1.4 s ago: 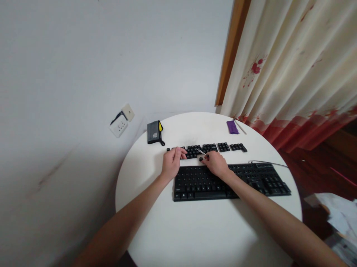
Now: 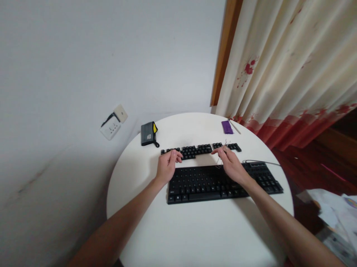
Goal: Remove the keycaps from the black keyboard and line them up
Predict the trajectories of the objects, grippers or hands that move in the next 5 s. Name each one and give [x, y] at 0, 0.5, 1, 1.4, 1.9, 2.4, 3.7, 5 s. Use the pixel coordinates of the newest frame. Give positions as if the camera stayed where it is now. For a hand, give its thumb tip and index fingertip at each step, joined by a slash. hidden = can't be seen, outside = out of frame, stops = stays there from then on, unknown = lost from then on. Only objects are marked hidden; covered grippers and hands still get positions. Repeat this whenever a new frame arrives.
wire keycap puller: [223, 151] [231, 171] [224, 179] [230, 174] [220, 166] [214, 166] [206, 154] [210, 150]
black keycap: hidden hidden hidden [224, 184] [206, 171] [199, 170] [202, 159] [197, 155]
left hand: [176, 151]/[182, 158] [180, 153]/[185, 160] [190, 160]/[192, 167] [195, 167]/[195, 174] [199, 172]/[200, 164] [200, 173]/[201, 169] [184, 155]/[189, 161] [181, 153]/[185, 161]
right hand: [219, 150]/[212, 155] [223, 170]/[221, 176] [219, 175]/[218, 183] [224, 173]/[223, 180] [212, 164]/[212, 171] [206, 162]/[203, 169] [204, 160]/[203, 159] [205, 150]/[206, 155]

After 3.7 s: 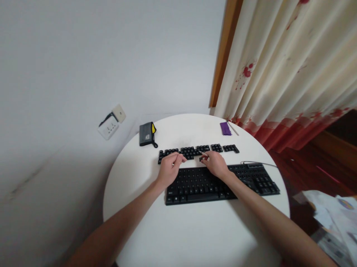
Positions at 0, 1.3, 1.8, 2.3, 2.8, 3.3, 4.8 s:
wire keycap puller: [205, 155] [209, 151] [237, 170] [232, 176] [234, 176] [229, 171] [215, 168]
black keycap: hidden hidden hidden hidden [228, 184] [216, 175] [202, 171]
left hand: [183, 155]/[187, 162] [180, 153]/[184, 162] [183, 155]/[186, 164] [185, 156]/[188, 166] [189, 160]/[191, 170] [196, 168]/[198, 166] [201, 174]/[203, 170]
right hand: [203, 161]/[202, 159] [203, 151]/[204, 156] [234, 162]/[230, 170] [226, 172]/[224, 180] [227, 173]/[227, 180] [223, 166]/[222, 175] [208, 163]/[202, 169]

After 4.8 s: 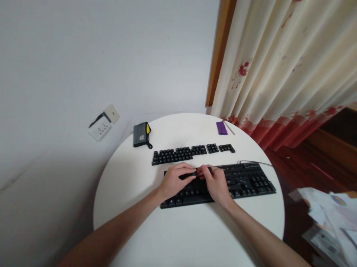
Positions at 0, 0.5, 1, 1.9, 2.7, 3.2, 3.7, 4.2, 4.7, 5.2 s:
wire keycap puller: [210, 170] [211, 170] [202, 175] [200, 154] [196, 154] [229, 157] [235, 174] [228, 176] [238, 174] [211, 166]
black keycap: [196, 173] [197, 173] [194, 172] [198, 158] [195, 157] stops
black keycap: hidden hidden hidden hidden hidden hidden hidden hidden [226, 183] [197, 171]
left hand: [195, 176]/[198, 172] [195, 176]/[198, 172] [194, 174]/[195, 171] [181, 161]/[184, 169] [178, 160]/[181, 172] [178, 160]/[181, 171] [180, 160]/[183, 171] [181, 161]/[184, 172] [184, 163]/[186, 174] [193, 174]/[193, 164]
right hand: [202, 164]/[197, 171] [204, 165]/[198, 172] [199, 175]/[194, 173] [199, 161]/[200, 159] [197, 159]/[198, 160] [228, 150]/[220, 157] [229, 170]/[227, 178] [224, 174]/[224, 181] [230, 170]/[228, 178] [205, 164]/[203, 172]

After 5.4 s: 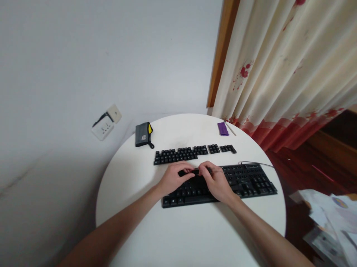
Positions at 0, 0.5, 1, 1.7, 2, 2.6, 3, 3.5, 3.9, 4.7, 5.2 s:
wire keycap puller: [209, 170] [211, 170] [210, 171] [210, 171] [210, 172] [209, 170] [203, 175] [204, 153] [203, 153] [201, 152] [211, 155]
black keycap: [196, 171] [195, 172] [197, 173] [196, 173] [198, 174] [198, 171] [196, 175] [202, 158] [200, 157] stops
left hand: [194, 174]/[194, 171] [195, 176]/[195, 169] [196, 176]/[197, 173] [196, 174]/[197, 173] [197, 176]/[199, 173] [196, 175]/[197, 172] [197, 179]/[195, 176] [183, 161]/[186, 170] [171, 152]/[176, 162] [157, 145]/[164, 154] [148, 155]/[148, 157]
right hand: [202, 166]/[200, 173] [204, 165]/[198, 170] [203, 166]/[197, 172] [202, 167]/[196, 173] [203, 166]/[197, 172] [206, 167]/[200, 169] [197, 178]/[195, 176] [204, 160]/[204, 158] [203, 160]/[203, 159] [201, 159]/[202, 158] [209, 159]/[210, 161]

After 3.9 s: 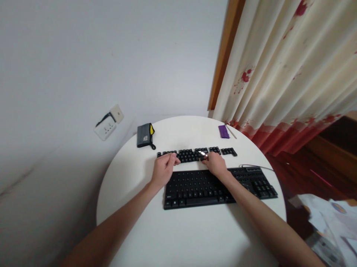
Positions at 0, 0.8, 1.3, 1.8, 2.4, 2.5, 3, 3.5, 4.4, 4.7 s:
wire keycap puller: [204, 155] [203, 155] [213, 157] [233, 160] [243, 177] [239, 180] [239, 183] [238, 183] [209, 157] [209, 157]
black keycap: hidden hidden hidden hidden hidden hidden [231, 185] [233, 183] [205, 160] [206, 159]
left hand: [174, 154]/[179, 163] [160, 146]/[167, 155] [150, 156]/[150, 158] [153, 157]/[153, 159] [160, 151]/[162, 154] [167, 153]/[170, 156] [173, 156]/[176, 159] [172, 156]/[175, 158] stops
right hand: [204, 162]/[205, 161] [203, 161]/[203, 160] [210, 161]/[211, 163] [228, 164]/[227, 167] [237, 181]/[234, 179] [235, 185]/[231, 182] [234, 185]/[231, 185] [238, 184]/[232, 183] [209, 160]/[208, 159] [208, 159]/[208, 159]

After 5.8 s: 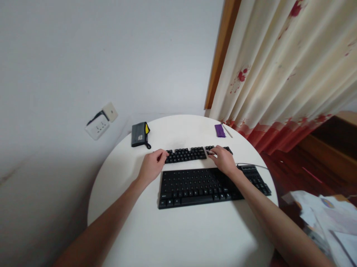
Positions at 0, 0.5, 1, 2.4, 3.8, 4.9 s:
wire keycap puller: [213, 154] [207, 154] [219, 149] [260, 175] [263, 174] [263, 174]
left hand: [165, 154]/[168, 157] [166, 154]/[168, 157] [165, 154]/[168, 157] [172, 157]/[174, 160] [173, 158]/[175, 161] [182, 163]/[182, 164]
right hand: [209, 156]/[209, 156] [207, 159]/[208, 160] [214, 150]/[215, 153] [253, 171]/[251, 176] [256, 172]/[254, 177] [253, 169]/[251, 175]

